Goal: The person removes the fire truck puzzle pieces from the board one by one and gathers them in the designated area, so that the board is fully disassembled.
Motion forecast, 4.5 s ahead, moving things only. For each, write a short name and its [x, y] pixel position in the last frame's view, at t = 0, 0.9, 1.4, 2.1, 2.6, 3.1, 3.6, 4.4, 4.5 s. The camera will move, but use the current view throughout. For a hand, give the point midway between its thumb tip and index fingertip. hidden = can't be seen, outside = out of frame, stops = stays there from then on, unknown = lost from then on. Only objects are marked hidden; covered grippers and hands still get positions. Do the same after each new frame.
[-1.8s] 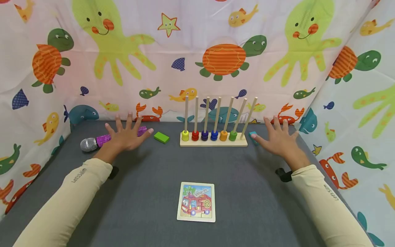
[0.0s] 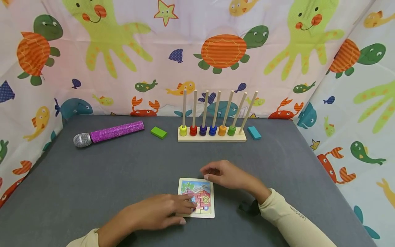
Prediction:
right hand: [204, 173] [201, 180] [195, 182] [188, 182] [186, 181] [185, 181] [187, 182] [189, 179] [191, 176]

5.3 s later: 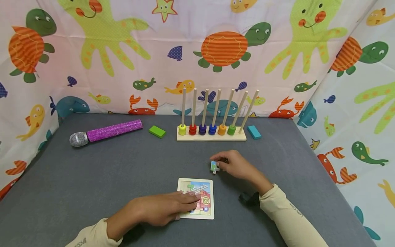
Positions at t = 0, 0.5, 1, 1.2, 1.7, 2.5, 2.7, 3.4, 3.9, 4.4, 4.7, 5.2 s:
green and blue corner puzzle piece: [214, 167] [226, 159] stops
right hand: [215, 161] [227, 154] [230, 152] [230, 152] [225, 151] [206, 167] [201, 174] [193, 180] [191, 179] [190, 179] [190, 178] [191, 174]

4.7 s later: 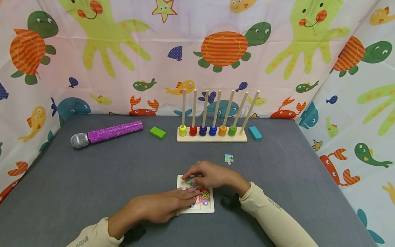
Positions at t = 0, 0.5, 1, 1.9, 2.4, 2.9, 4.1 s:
blue puzzle piece with green tab: [191, 182] [192, 181] [193, 180] [197, 179] [205, 171] [220, 165] [240, 157]
right hand: [190, 179] [191, 176] [195, 179] [199, 176] [206, 166] [221, 160] [241, 152]

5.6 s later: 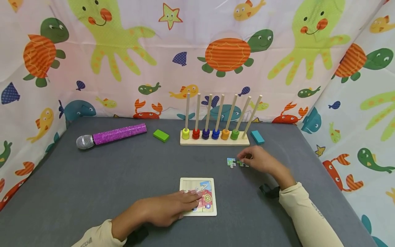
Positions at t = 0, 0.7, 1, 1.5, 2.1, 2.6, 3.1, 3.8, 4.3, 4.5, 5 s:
blue corner puzzle piece with red tab: [207, 185] [207, 185] [207, 185] [206, 185] [203, 186] [203, 187] [204, 186] [214, 179] [229, 169] [233, 168] [243, 165]
right hand: [241, 159] [220, 172] [214, 178] [207, 182] [204, 185] [204, 186] [204, 185] [215, 175] [229, 165] [233, 164] [241, 159]

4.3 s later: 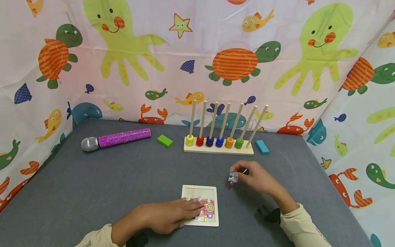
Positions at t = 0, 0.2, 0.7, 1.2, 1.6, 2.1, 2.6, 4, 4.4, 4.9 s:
blue corner puzzle piece with red tab: [233, 178] [237, 177] [247, 173] [255, 170] [260, 171] stops
right hand: [233, 173] [237, 172] [245, 168] [255, 165] [259, 166] [258, 168] [259, 167] [212, 189] [201, 196] [194, 199]

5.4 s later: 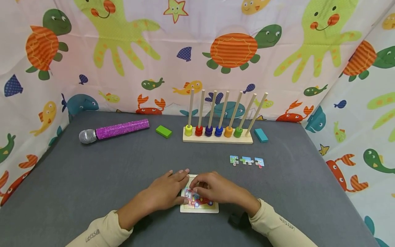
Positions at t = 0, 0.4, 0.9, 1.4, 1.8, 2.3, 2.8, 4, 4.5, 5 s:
red truck cab puzzle piece: [189, 193] [189, 193] [191, 193] [193, 190] [207, 180] [222, 174] [233, 172] [235, 173] stops
right hand: [193, 188] [193, 190] [192, 190] [194, 184] [208, 176] [223, 170] [233, 168] [231, 166] [214, 180] [206, 185]

